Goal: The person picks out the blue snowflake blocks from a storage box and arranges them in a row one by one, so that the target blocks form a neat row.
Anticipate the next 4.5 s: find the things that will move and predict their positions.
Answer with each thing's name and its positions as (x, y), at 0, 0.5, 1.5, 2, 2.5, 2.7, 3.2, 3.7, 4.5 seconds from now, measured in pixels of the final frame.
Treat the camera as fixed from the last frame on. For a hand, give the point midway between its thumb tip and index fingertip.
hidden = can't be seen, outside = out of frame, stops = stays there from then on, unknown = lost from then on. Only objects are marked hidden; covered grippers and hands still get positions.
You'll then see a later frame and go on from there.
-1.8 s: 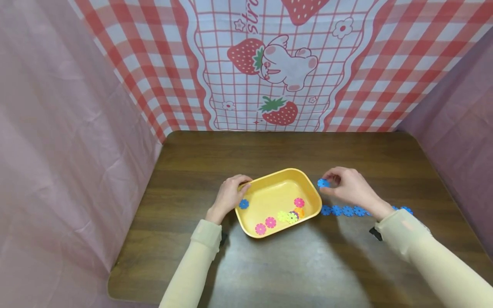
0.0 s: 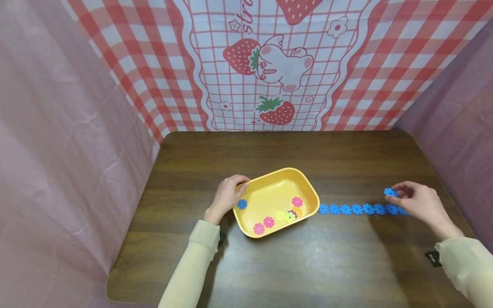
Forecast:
blue snowflake block: (390, 192) (402, 198) (414, 207) stops
right hand: (390, 193) (404, 197) (418, 206) (419, 208) (419, 206) (417, 201) (393, 191) (362, 181) (310, 178)

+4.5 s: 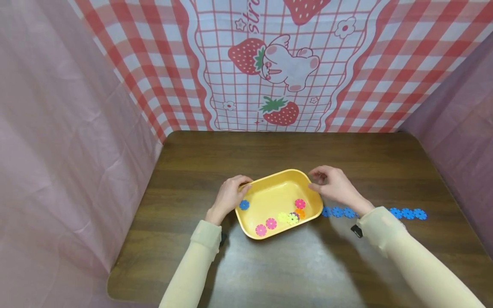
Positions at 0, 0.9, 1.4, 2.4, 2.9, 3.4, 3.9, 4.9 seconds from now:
blue snowflake block: (244, 204) (244, 204) (244, 204) (244, 205) (244, 206) (252, 202) (274, 194) (309, 186)
right hand: (314, 180) (279, 188) (261, 196) (249, 207) (249, 207) (257, 203) (277, 195) (312, 187)

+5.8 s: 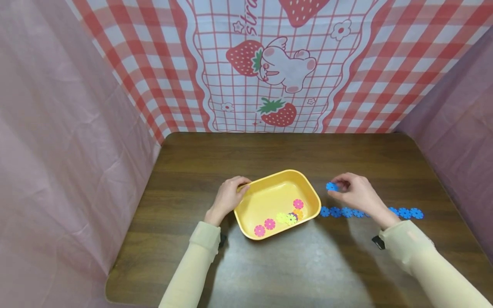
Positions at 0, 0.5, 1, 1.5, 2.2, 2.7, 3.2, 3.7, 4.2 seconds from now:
blue snowflake block: (331, 187) (351, 188) (373, 191) (387, 194) (413, 200) (422, 206) (429, 210) stops
right hand: (334, 188) (353, 190) (375, 192) (389, 195) (415, 199) (426, 205) (434, 210) stops

